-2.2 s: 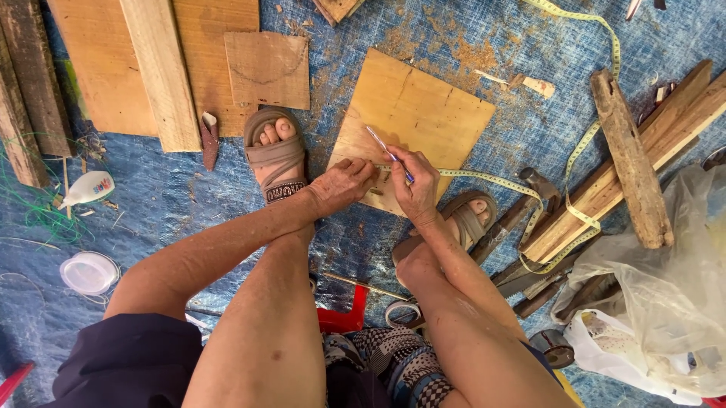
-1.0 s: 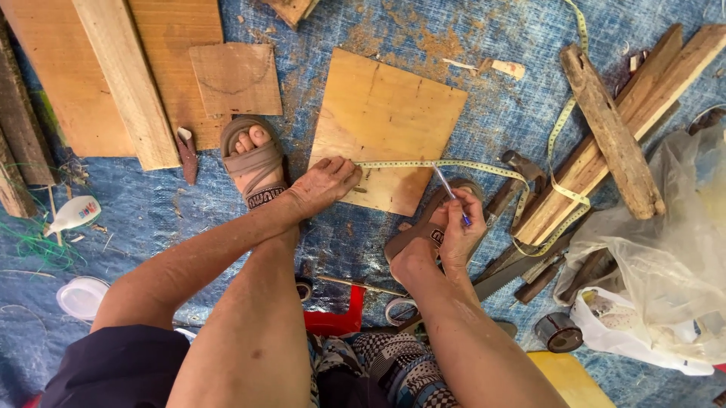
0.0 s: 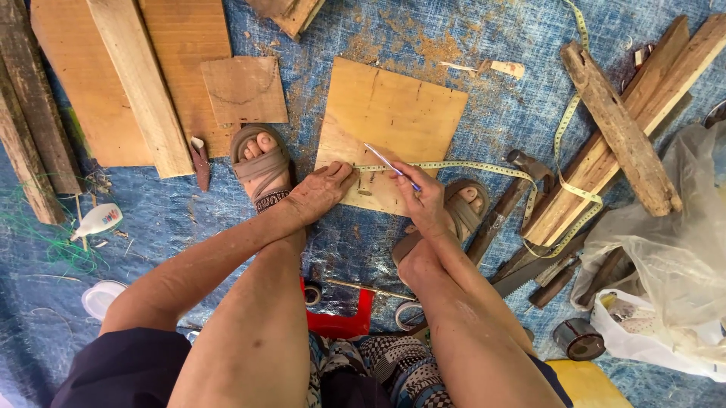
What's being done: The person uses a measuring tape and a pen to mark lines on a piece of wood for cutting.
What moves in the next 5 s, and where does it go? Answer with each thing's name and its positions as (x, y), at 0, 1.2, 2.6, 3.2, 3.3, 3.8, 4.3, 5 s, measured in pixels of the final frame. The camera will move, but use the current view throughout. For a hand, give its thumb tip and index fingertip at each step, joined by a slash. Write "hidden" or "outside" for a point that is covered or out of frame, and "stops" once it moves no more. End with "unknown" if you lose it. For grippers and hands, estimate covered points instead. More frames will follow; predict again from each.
blue and clear ballpoint pen: (392, 168) (369, 156) (361, 163) (358, 163) (357, 164) (349, 175) (353, 179) (452, 178)
left hand: (344, 179)/(357, 172) (344, 181)/(357, 171) (344, 181)/(357, 172) (335, 195)/(346, 183) (334, 198)/(346, 187) (329, 217)/(346, 198) (329, 243)/(333, 228) (324, 158)/(314, 136)
right hand: (399, 175)/(392, 163) (375, 164)/(366, 153) (366, 169)/(357, 159) (364, 171)/(355, 160) (361, 172)/(352, 162) (355, 180)/(345, 170) (361, 183)/(352, 173) (455, 184)/(454, 171)

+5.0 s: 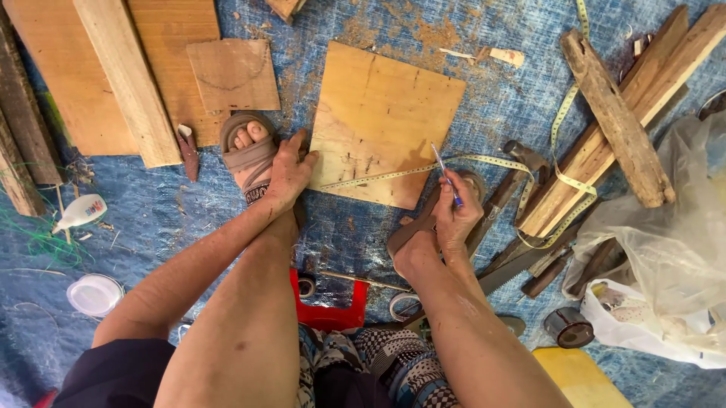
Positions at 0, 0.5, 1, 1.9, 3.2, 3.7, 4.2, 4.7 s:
blue and clear ballpoint pen: (447, 176) (461, 140) (479, 129) (442, 154) (443, 158) (447, 169) (447, 174) (451, 175)
square yellowish plywood board: (385, 122) (380, 126) (385, 107) (384, 101) stops
left hand: (317, 155)/(307, 133) (307, 142)/(305, 133) (307, 110)/(311, 109) (291, 92)/(316, 101) stops
right hand: (451, 181)/(449, 168) (454, 150)/(450, 139) (493, 145)/(487, 127) (442, 150)/(442, 152) (444, 151)/(442, 155) (447, 162)/(446, 165) (450, 167)/(447, 173) (451, 169)/(449, 176)

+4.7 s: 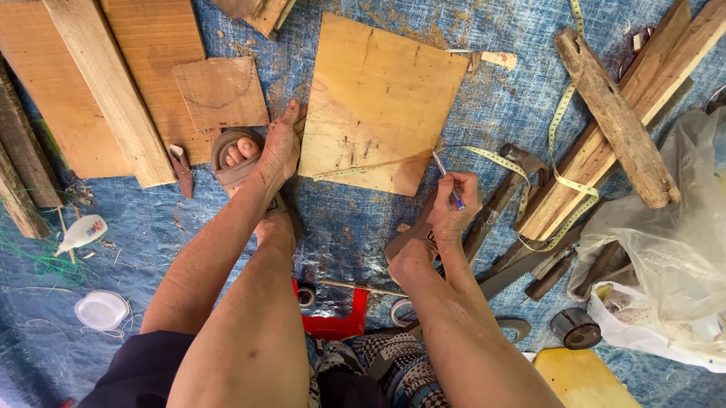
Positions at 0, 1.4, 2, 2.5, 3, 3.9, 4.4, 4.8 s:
blue and clear ballpoint pen: (448, 179) (431, 166) (422, 157) (422, 157) (424, 160) (423, 158) (430, 170) (435, 173)
left hand: (290, 98)/(313, 106) (335, 185)/(342, 157) stops
right hand: (448, 173)/(447, 179) (426, 164)/(427, 150) (415, 157)/(415, 143) (416, 157)/(417, 144) (418, 159)/(420, 148) (418, 157)/(418, 145) (428, 167)/(428, 156) (434, 169)/(433, 158)

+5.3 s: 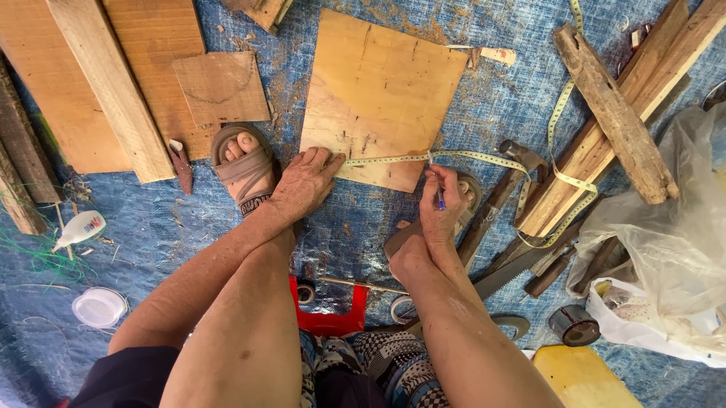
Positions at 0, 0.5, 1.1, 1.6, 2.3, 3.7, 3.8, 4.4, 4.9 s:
blue and clear ballpoint pen: (436, 179) (437, 178) (482, 200) (657, 320) outside (440, 207) (446, 203) (441, 138) (432, 121)
yellow measuring tape: (499, 160) (499, 161) (513, 171) (486, 214) (486, 214) (496, 184) stops
left hand: (331, 183)/(343, 157) (331, 182)/(342, 157) (317, 178)/(322, 167) outside (300, 168)/(289, 149) (303, 180)/(287, 164) (301, 180)/(287, 162) (300, 178)/(294, 159) (299, 178)/(294, 160)
right hand: (438, 172)/(433, 164) (441, 171)/(435, 165) (475, 194)/(473, 178) (672, 327)/(657, 283) outside (438, 207)/(439, 193) (445, 202)/(445, 191) (434, 140)/(438, 126) (425, 125)/(428, 109)

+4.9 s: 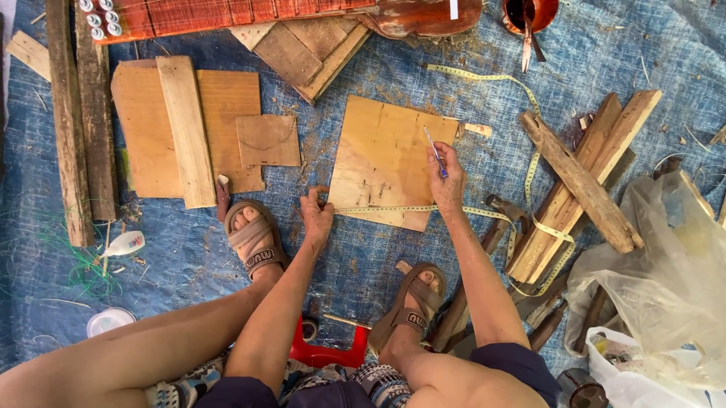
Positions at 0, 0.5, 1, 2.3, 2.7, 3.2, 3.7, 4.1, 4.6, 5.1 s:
blue and clear ballpoint pen: (436, 152) (451, 144) (437, 157) (441, 177) (434, 191) (431, 193) (444, 202) (442, 202) (443, 207) (444, 220)
right hand: (430, 154)/(432, 144) (451, 145)/(450, 137) (435, 157)/(435, 153) (438, 177)/(438, 174) (431, 191)/(430, 188) (430, 193)/(428, 190) (442, 200)/(440, 197) (441, 201)/(439, 200) (444, 205)/(440, 203) (443, 217)/(441, 216)

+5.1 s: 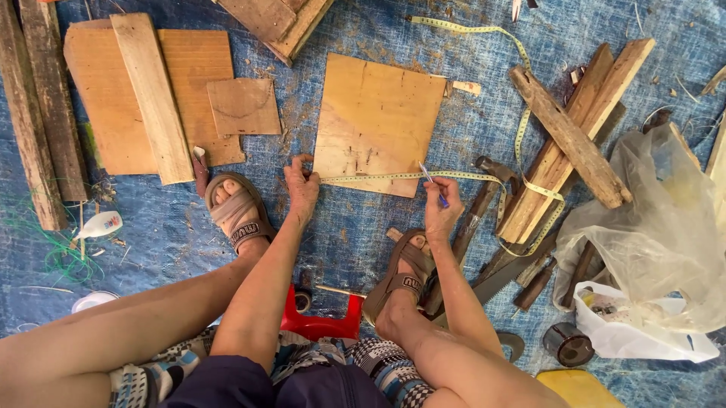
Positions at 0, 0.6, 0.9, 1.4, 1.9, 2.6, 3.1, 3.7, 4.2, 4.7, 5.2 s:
blue and clear ballpoint pen: (433, 185) (441, 195) (438, 189) (434, 194) (435, 193) (438, 188) (383, 155) (382, 142) (460, 169) (462, 172) (439, 177)
square yellowish plywood board: (377, 125) (377, 125) (377, 125) (377, 129) (378, 129) (381, 129) (381, 129) (381, 129) (381, 129) (393, 134) (389, 131)
left hand: (317, 175)/(313, 159) (323, 183)/(311, 161) (324, 187)/(313, 163) (327, 192)/(319, 170) (327, 194)/(320, 171) (331, 193)/(321, 169) (331, 190)/(322, 164) (331, 191)/(322, 166) (334, 184)/(325, 165) (351, 191)/(340, 176) (338, 186)/(324, 163)
right hand: (433, 181)/(430, 180) (439, 190)/(436, 190) (436, 186)/(435, 186) (435, 193)/(432, 194) (434, 193)/(433, 194) (436, 186)/(434, 187) (380, 160)/(380, 152) (381, 143)/(380, 136) (455, 170)/(462, 156) (458, 176)/(465, 159) (436, 169)/(431, 165)

